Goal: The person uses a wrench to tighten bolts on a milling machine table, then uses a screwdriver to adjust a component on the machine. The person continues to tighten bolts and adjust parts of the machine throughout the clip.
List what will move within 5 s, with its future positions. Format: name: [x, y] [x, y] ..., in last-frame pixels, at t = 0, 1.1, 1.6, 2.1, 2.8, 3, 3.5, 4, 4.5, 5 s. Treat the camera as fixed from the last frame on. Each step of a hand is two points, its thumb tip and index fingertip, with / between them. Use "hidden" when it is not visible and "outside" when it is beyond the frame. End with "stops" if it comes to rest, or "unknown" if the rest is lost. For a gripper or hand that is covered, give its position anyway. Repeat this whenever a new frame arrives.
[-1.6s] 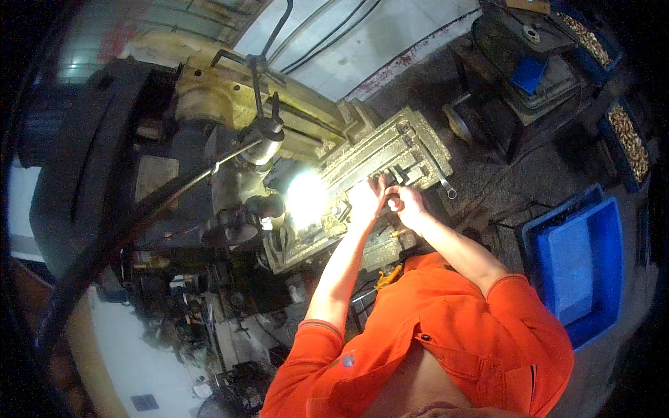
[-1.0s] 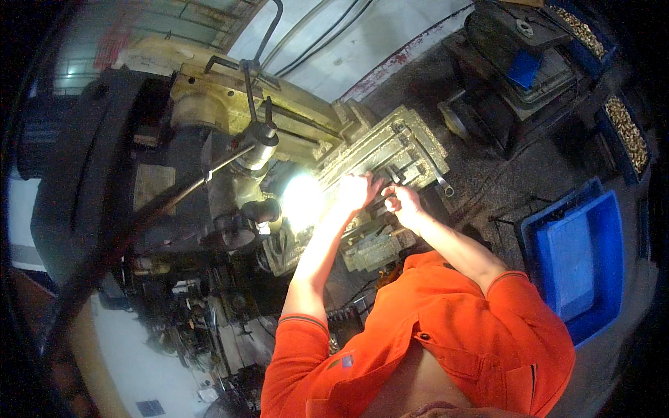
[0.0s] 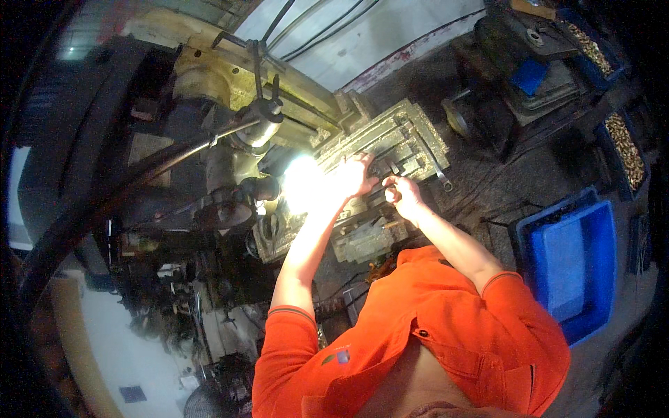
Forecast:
silver double-ended ring wrench: [428, 155] [428, 155] [428, 155] [430, 159] [424, 178] [408, 198] [401, 207] [389, 210] [378, 207] [354, 209]
right hand: [395, 176]/[387, 183] [380, 178]/[374, 182] [429, 184]/[435, 174] [428, 185]/[429, 184] [431, 204]/[422, 203] [417, 215]/[405, 215] [407, 214]/[387, 199] [393, 230]/[375, 205] [372, 229]/[365, 203] [347, 211]/[341, 202]

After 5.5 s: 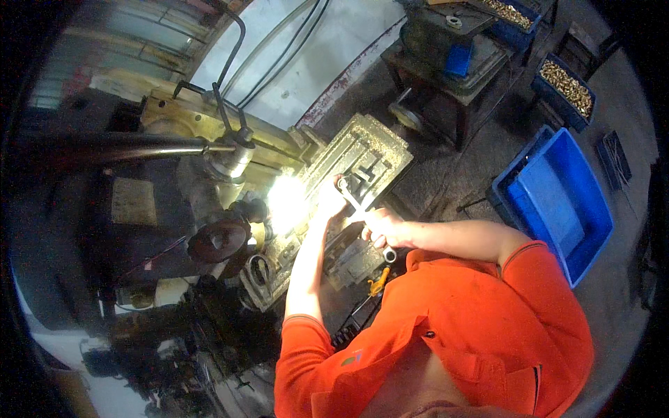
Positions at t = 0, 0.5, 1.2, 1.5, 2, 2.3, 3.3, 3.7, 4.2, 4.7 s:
silver double-ended ring wrench: [367, 217] [379, 209] [352, 148] [348, 146] [384, 169] [382, 165] [395, 203] [358, 219] [337, 229] [382, 171]
right hand: [363, 222]/[351, 219] [382, 215]/[369, 218] [358, 144]/[360, 142] [352, 139]/[355, 138] [390, 189]/[380, 189] [394, 193]/[384, 187] [397, 209]/[389, 217] [351, 216]/[341, 217] [332, 213]/[331, 219] [380, 184]/[383, 186]

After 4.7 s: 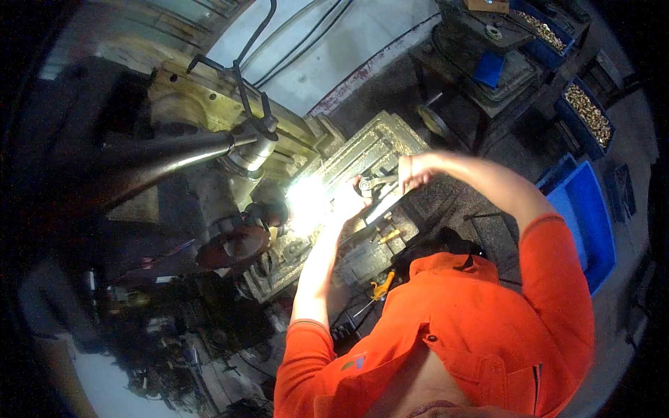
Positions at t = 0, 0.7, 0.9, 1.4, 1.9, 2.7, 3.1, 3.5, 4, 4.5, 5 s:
silver double-ended ring wrench: [406, 176] [389, 221] [365, 230] [362, 234] [355, 230] [401, 158] [379, 227] [354, 229] [396, 159] [404, 204] [374, 228]
right hand: [401, 189]/[404, 190] [375, 216]/[368, 221] [354, 218]/[349, 221] [348, 222]/[349, 226] [345, 217]/[347, 222] [397, 176]/[396, 180] [370, 228]/[360, 223] [345, 219]/[339, 222] [404, 177]/[405, 170] [382, 208]/[382, 213] [361, 223]/[354, 225]

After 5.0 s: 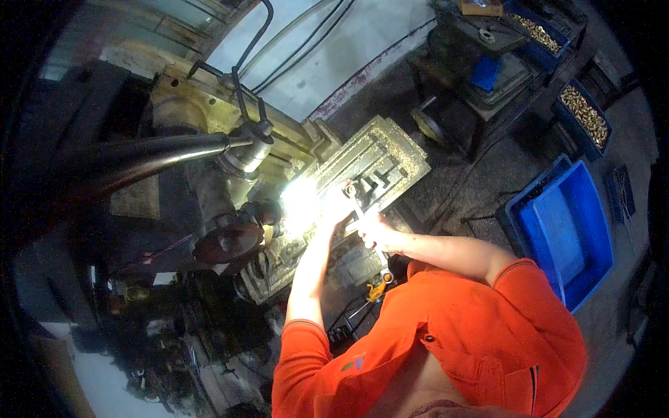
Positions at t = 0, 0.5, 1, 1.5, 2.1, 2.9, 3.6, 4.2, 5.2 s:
silver double-ended ring wrench: [368, 230] [353, 231] [393, 170] [404, 183] [406, 197] [402, 196] [390, 210] [397, 202] [383, 212]
left hand: [361, 201]/[356, 191] [359, 201]/[351, 184] [361, 201]/[350, 181] [361, 200]/[352, 183] [365, 199]/[358, 181] [371, 196]/[360, 188] [367, 196]/[357, 181] [364, 190]/[356, 180] [363, 196]/[347, 179]
right hand: [355, 226]/[348, 228] [348, 221]/[340, 222] [396, 188]/[393, 178] [387, 179]/[382, 177] [379, 194]/[377, 184] [378, 192]/[377, 184] [375, 204]/[375, 182] [382, 200]/[377, 188] [368, 194]/[362, 195]

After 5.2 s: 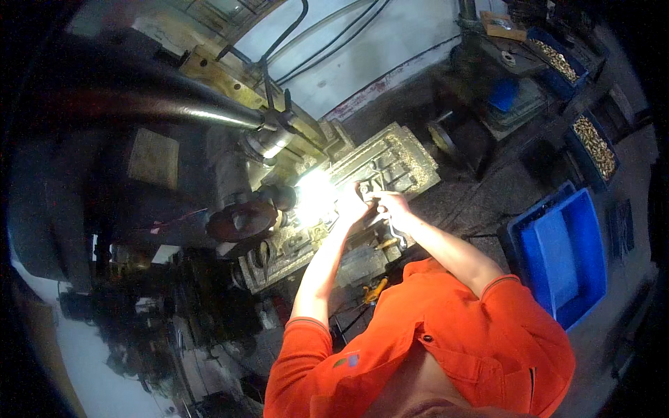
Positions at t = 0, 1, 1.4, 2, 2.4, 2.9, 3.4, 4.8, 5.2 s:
silver double-ended ring wrench: [390, 216] [361, 233] [379, 227] [390, 223] [361, 231] [408, 183] [397, 174] [405, 174] [425, 182]
right hand: [377, 197]/[372, 197] [354, 222]/[352, 220] [367, 219]/[365, 223] [375, 218]/[371, 223] [351, 217]/[350, 221] [398, 195]/[400, 197] [391, 181]/[385, 186] [400, 189]/[408, 184] [410, 198]/[408, 201]

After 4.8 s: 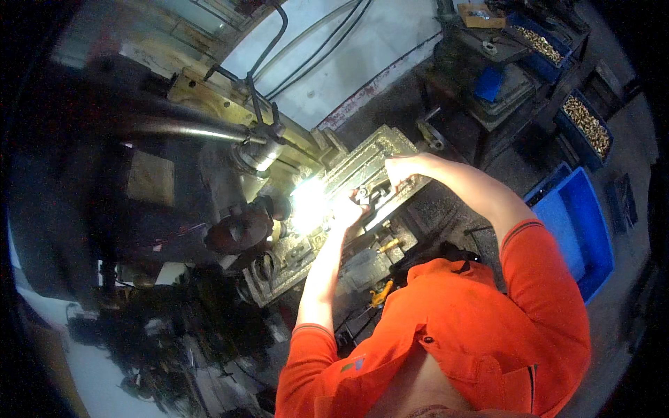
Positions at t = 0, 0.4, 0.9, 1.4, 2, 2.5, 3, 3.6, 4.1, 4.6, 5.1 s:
silver double-ended ring wrench: [399, 175] [420, 180] [379, 232] [392, 222] [419, 163] [408, 168] stops
left hand: [368, 205]/[357, 189] [366, 208]/[355, 192] [365, 203]/[358, 194] [368, 204]/[359, 191] [367, 204]/[359, 190] [367, 208]/[358, 194] [366, 209]/[362, 192] [359, 211]/[349, 189] [390, 259]/[390, 243] [358, 274]/[358, 264] [356, 277]/[358, 268]
right hand: [396, 190]/[403, 184] [407, 197]/[405, 201] [365, 224]/[359, 228] [377, 220]/[376, 226] [406, 171]/[407, 172] [394, 202]/[384, 181] [381, 211]/[371, 195] [383, 217]/[382, 212] [390, 273]/[373, 265] [566, 127]/[545, 109] [597, 126]/[584, 105]

